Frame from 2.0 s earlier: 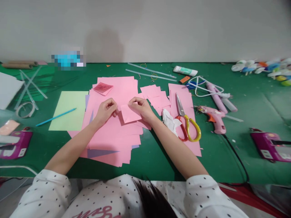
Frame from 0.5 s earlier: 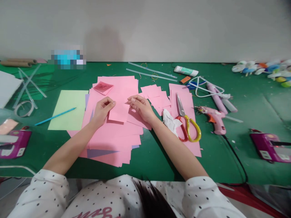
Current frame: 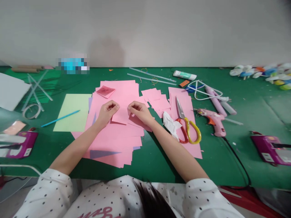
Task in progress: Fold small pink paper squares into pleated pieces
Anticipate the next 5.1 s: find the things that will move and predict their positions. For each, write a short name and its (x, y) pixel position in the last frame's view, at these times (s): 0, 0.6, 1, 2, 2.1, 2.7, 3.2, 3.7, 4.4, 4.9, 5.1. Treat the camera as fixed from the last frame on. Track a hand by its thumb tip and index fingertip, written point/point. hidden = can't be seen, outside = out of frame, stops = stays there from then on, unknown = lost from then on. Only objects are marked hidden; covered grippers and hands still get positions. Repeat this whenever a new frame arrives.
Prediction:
small pink paper square: (120, 114) (119, 116) (118, 117) (118, 116) (118, 116) (118, 113) (121, 115) (127, 110) (124, 110) (124, 107) (123, 110)
left hand: (121, 106)/(118, 109) (121, 109)/(122, 110) (119, 111)/(120, 112) (119, 109)/(118, 111) (119, 109)/(118, 111) (118, 106)/(115, 108) (119, 107)/(117, 109) (115, 105)/(114, 105) (121, 110)/(123, 102) (125, 114)/(121, 98) (122, 112)/(122, 101)
right hand: (127, 108)/(129, 110) (125, 110)/(126, 111) (126, 112)/(126, 112) (129, 111)/(129, 111) (129, 111)/(129, 111) (127, 106)/(127, 107) (125, 107)/(127, 110) (132, 103)/(133, 107) (125, 106)/(128, 110) (127, 104)/(129, 109) (127, 104)/(129, 108)

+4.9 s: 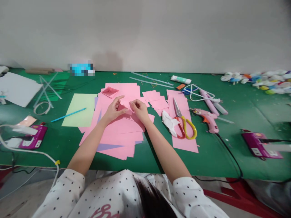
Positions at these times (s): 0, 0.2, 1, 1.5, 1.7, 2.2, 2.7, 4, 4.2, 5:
small pink paper square: (127, 105) (127, 108) (126, 112) (126, 111) (124, 110) (126, 108) (125, 109) (126, 111) (126, 111) (129, 107)
left hand: (128, 110)/(125, 97) (125, 110)/(125, 100) (126, 106)/(123, 108) (125, 104)/(123, 107) (123, 103)/(121, 106) (125, 104)/(124, 105) (126, 104)/(126, 104) (127, 105)/(125, 106) (127, 106)/(125, 107) (122, 101)/(122, 102)
right hand: (130, 102)/(132, 107) (130, 102)/(131, 107) (129, 103)/(130, 103) (130, 102)/(132, 99) (130, 102)/(138, 91) (124, 107)/(125, 103) (126, 105)/(127, 106) (127, 105)/(128, 106) (127, 105)/(129, 107) (134, 103)/(134, 104)

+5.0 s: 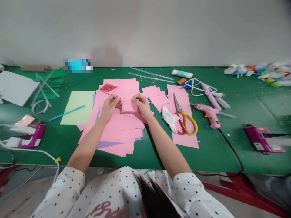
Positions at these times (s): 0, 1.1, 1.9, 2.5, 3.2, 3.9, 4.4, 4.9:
small pink paper square: (128, 104) (122, 103) (123, 106) (119, 106) (120, 101) (118, 100) (117, 103) (118, 104)
left hand: (120, 98)/(120, 99) (119, 98)/(118, 100) (120, 99)/(121, 102) (117, 97)/(118, 101) (122, 101)/(123, 97) (115, 99)/(115, 94) (122, 106)/(124, 104) (122, 106)/(124, 100)
right hand: (132, 100)/(133, 101) (133, 97)/(133, 97) (128, 101)/(128, 102) (116, 114)/(116, 103) (128, 101)/(126, 99) (136, 99)/(138, 91) (131, 101)/(131, 99) (133, 100)/(133, 98)

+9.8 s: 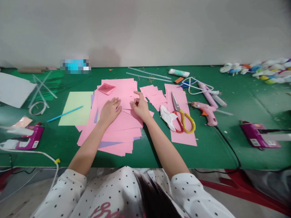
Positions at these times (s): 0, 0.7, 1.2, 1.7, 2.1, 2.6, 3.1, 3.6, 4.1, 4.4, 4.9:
small pink paper square: (127, 102) (145, 93) (147, 91) stops
left hand: (120, 106)/(121, 100) (121, 108)/(118, 96) (122, 105)/(117, 95) unknown
right hand: (132, 103)/(133, 93) (152, 95)/(159, 85) (143, 98)/(150, 85) (123, 102)/(124, 97) (127, 102)/(123, 101) (127, 106)/(121, 104) (121, 103)/(122, 106) (123, 101)/(125, 104) (124, 101)/(125, 103) (126, 99)/(127, 102) (128, 98)/(129, 101)

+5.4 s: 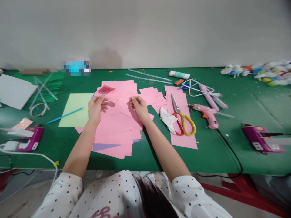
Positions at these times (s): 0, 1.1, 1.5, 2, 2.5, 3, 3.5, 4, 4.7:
small pink paper square: (110, 99) (104, 95) (106, 93) (107, 92) stops
left hand: (104, 95)/(104, 99) (97, 94)/(97, 94) (105, 98)/(107, 94) (107, 100)/(109, 95) (111, 102)/(114, 99) (112, 102)/(111, 97) (112, 102)/(110, 95) (112, 102)/(110, 95) (112, 102)/(114, 99)
right hand: (131, 96)/(131, 100) (130, 97)/(130, 101) (130, 98)/(130, 101) (130, 97)/(129, 101) (130, 97)/(129, 101) (129, 98)/(129, 101) (129, 98)/(129, 102) (129, 99)/(128, 102) (120, 110)/(124, 99)

